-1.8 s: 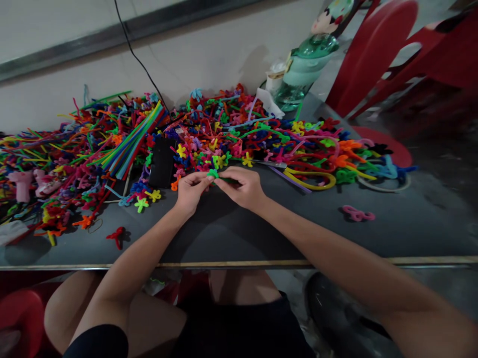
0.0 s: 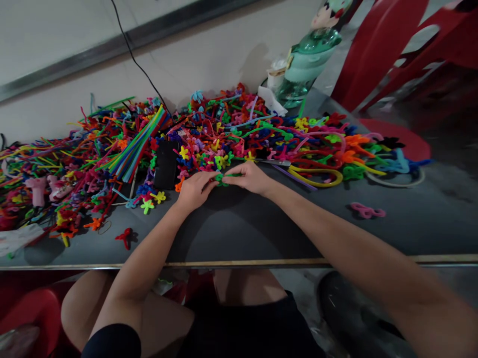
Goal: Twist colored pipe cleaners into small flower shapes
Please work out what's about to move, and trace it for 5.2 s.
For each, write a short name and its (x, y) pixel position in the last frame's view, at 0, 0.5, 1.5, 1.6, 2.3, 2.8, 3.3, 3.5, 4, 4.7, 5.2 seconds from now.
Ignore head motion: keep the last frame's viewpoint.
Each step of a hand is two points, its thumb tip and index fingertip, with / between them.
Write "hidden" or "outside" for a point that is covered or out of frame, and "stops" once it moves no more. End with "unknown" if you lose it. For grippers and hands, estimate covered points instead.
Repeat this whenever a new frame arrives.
left hand: (216, 181)/(218, 176) (217, 186)/(220, 183) (215, 177)/(214, 178) (215, 180)/(216, 178) (217, 175)/(215, 183) (216, 175)/(216, 173) (212, 174)/(212, 174) (209, 173)/(210, 175) (220, 181)/(216, 186) (216, 174)/(216, 176) (215, 175)/(215, 177)
right hand: (220, 181)/(219, 183) (220, 186)/(222, 189) (219, 178)/(217, 178) (220, 177)/(218, 177) (218, 181)/(220, 184) (218, 176)/(220, 180) (220, 174)/(224, 185) (226, 174)/(220, 177) (229, 172)/(227, 177) (222, 179)/(216, 181) (218, 178)/(217, 178)

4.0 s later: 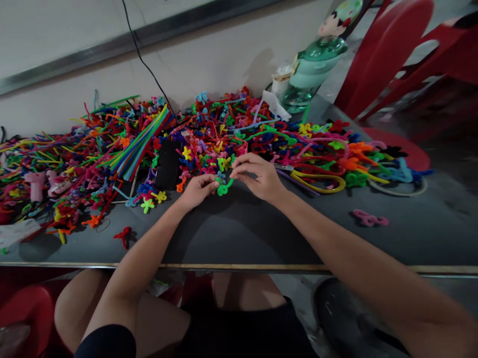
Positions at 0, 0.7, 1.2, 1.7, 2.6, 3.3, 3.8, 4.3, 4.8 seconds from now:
green pipe cleaner flower: (224, 187) (223, 179) (223, 175) (226, 192) (220, 177) (221, 179) (222, 178) (218, 176) (218, 180)
left hand: (222, 183)/(218, 187) (219, 175)/(218, 177) (218, 176)/(218, 178) (217, 190)/(226, 188) (216, 178)/(212, 185) (218, 181)/(216, 180) (217, 176)/(216, 183) (215, 173)/(216, 175) (217, 176)/(217, 176)
right hand: (233, 174)/(230, 178) (225, 180)/(219, 182) (221, 179)/(220, 179) (224, 195)/(229, 197) (224, 180)/(219, 181) (220, 181)/(220, 183) (218, 183)/(224, 191) (218, 177)/(219, 186) (220, 182)/(219, 178)

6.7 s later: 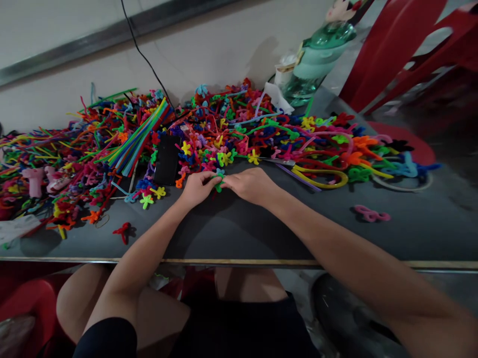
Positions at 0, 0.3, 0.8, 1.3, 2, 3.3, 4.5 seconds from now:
left hand: (220, 178)/(220, 182) (219, 175)/(218, 179) (221, 177)/(218, 173) (219, 174)/(215, 186) (220, 172)/(215, 182) (221, 179)/(218, 187) (220, 177)/(217, 186)

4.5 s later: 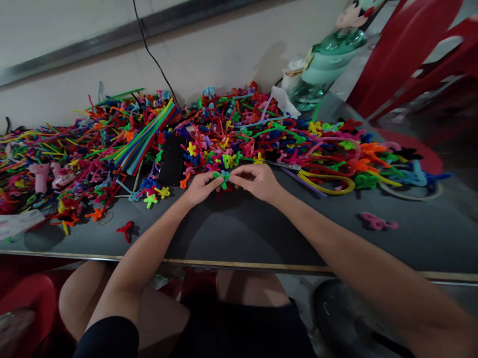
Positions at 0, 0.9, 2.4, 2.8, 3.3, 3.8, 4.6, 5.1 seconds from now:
green pipe cleaner flower: (223, 179) (223, 177) (224, 180) (222, 182) (219, 169) (227, 170) stops
left hand: (226, 179)/(222, 188) (222, 178)/(219, 189) (224, 182)/(225, 187) (223, 185)/(222, 192) (220, 170)/(226, 168) (225, 174)/(224, 158) (227, 176)/(222, 175) (220, 173)/(220, 177)
right hand: (228, 178)/(227, 179) (226, 181)/(225, 184) (227, 183)/(226, 182) (225, 188)/(227, 185) (226, 176)/(229, 171) (225, 173)/(225, 173) stops

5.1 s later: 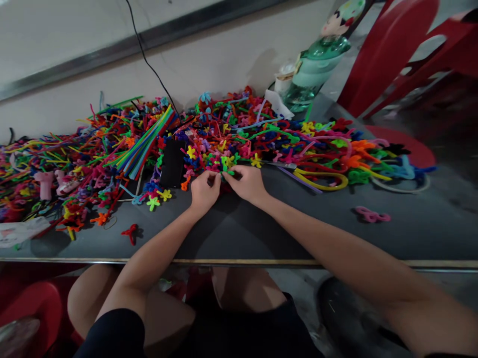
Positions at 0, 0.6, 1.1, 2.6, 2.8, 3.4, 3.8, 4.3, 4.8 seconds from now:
green pipe cleaner flower: (228, 170) (226, 169) (225, 172) (221, 182) (222, 177) (230, 172) (224, 178) stops
left hand: (220, 175)/(220, 178) (219, 172)/(221, 168) (222, 175)/(222, 174) (210, 166)/(214, 169) (187, 158)/(217, 160) (174, 161)/(187, 147) (223, 177)/(224, 175) (223, 178)/(224, 179) (226, 179)/(223, 177)

